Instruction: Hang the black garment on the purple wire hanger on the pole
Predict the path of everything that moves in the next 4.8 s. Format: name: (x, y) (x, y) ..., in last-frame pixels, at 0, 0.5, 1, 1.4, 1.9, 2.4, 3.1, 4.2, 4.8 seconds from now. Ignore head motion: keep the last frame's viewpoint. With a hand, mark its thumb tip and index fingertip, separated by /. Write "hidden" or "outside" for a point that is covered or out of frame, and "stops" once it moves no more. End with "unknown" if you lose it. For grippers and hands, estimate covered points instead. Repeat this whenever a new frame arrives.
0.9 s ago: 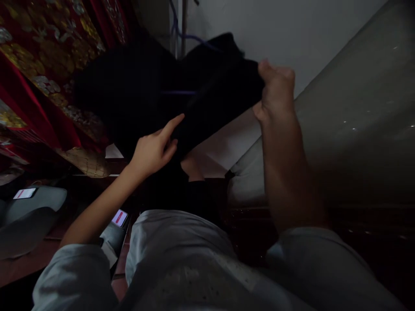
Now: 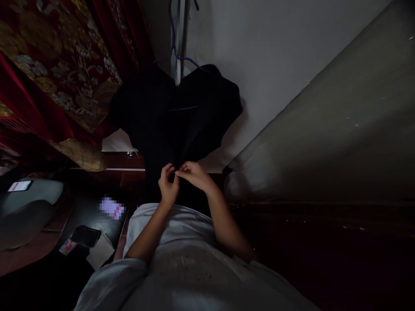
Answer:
black garment: (175, 121) (174, 120) (174, 118) (169, 124) (173, 121) (175, 122) (177, 117) (171, 112) (183, 101)
left hand: (178, 172)/(172, 164) (179, 173)/(181, 166) (181, 174)/(182, 173) (181, 174)/(181, 174) (181, 175)/(181, 173) (182, 177)/(182, 178) (182, 163)/(183, 164) (186, 158)/(183, 160) (142, 51)/(143, 60)
right hand: (175, 173)/(179, 172) (179, 170)/(183, 173) (180, 172)/(186, 177) (190, 64)/(195, 81) (180, 158)/(181, 161) (180, 157)/(189, 165) (181, 159)/(184, 166) (194, 66)/(186, 90) (183, 112)/(184, 125)

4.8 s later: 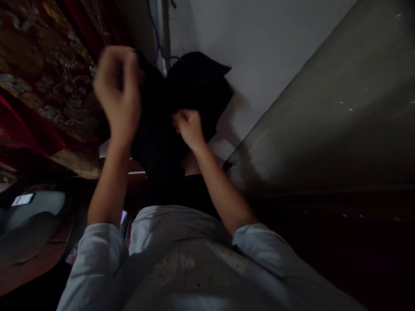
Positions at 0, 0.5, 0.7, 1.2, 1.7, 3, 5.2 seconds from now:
black garment: (172, 104) (182, 128) (187, 134) (175, 166) (182, 143) (174, 147) (188, 83)
right hand: (174, 114)/(176, 127) (192, 146)/(194, 154) (211, 144)/(213, 149) (176, 156)/(181, 163) unknown

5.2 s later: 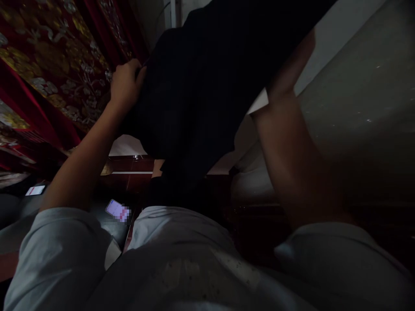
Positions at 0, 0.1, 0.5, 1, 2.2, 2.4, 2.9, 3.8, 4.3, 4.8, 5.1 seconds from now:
black garment: (198, 86) (197, 87) (178, 137) (136, 189) (159, 130) (167, 127) (176, 122) (178, 116) (186, 113) (177, 124) (193, 144)
purple wire hanger: hidden hidden (131, 78) (136, 119) (178, 80) stops
left hand: (145, 69)/(145, 76) (141, 65)/(140, 71) (134, 54)/(144, 78) (176, 91)/(194, 98) (142, 166)/(136, 165) (131, 171)/(121, 171) (176, 171)/(178, 171) (190, 145)/(190, 139) (188, 80)/(179, 88) (129, 144)/(138, 153) (153, 141)/(156, 145)

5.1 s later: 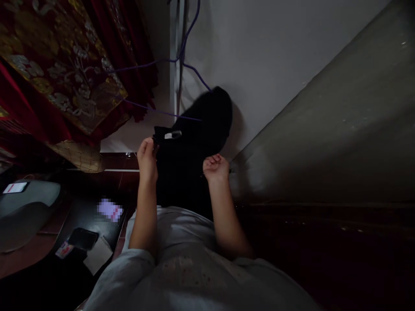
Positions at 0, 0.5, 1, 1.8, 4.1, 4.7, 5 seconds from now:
black garment: (191, 143) (184, 162) (199, 167) (184, 137) hidden (151, 139) (162, 88)
purple wire hanger: (174, 79) (174, 79) (174, 79) (174, 79) hidden (131, 97) (176, 38)
left hand: (150, 137)/(153, 142) (179, 143)/(180, 148) (176, 177)/(162, 179) (139, 137)/(132, 136) unknown
right hand: (215, 156)/(219, 157) (181, 170)/(179, 152) (219, 128)/(221, 130) (222, 104)/(238, 111) (194, 184)/(171, 151) (205, 83)/(198, 97) (251, 44)/(230, 52)

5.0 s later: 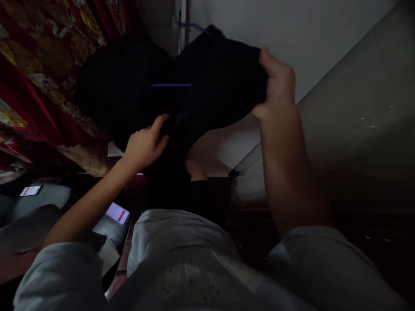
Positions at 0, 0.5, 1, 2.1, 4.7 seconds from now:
black garment: (169, 95) (184, 124) (184, 122) (179, 125) (196, 166)
purple wire hanger: (182, 48) (183, 83) stops
left hand: (165, 137)/(168, 119) (181, 165)/(180, 162) (184, 174)/(183, 168) (184, 174)/(178, 168) (181, 145)/(185, 152)
right hand: (258, 49)/(236, 58) (251, 113)/(260, 105) (181, 167)/(186, 170) (184, 169)/(186, 171) (223, 152)/(220, 158)

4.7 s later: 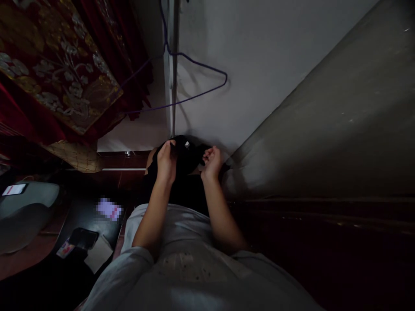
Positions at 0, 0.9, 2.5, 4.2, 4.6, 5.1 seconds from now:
black garment: (187, 160) (185, 176) (174, 136) (178, 120) (175, 104) (141, 185)
purple wire hanger: (169, 73) (169, 73) (169, 73) (159, 52) (124, 49) (139, 118)
left hand: (170, 138)/(175, 146) (180, 178)/(165, 178) (136, 138)/(135, 141) (141, 63)/(136, 69) (136, 64)/(128, 61) (172, 93)/(186, 114)
right hand: (213, 145)/(210, 152) (192, 160)/(199, 175) (200, 94)/(216, 101) (253, 74)/(218, 87) (288, 15)/(219, 23) unknown

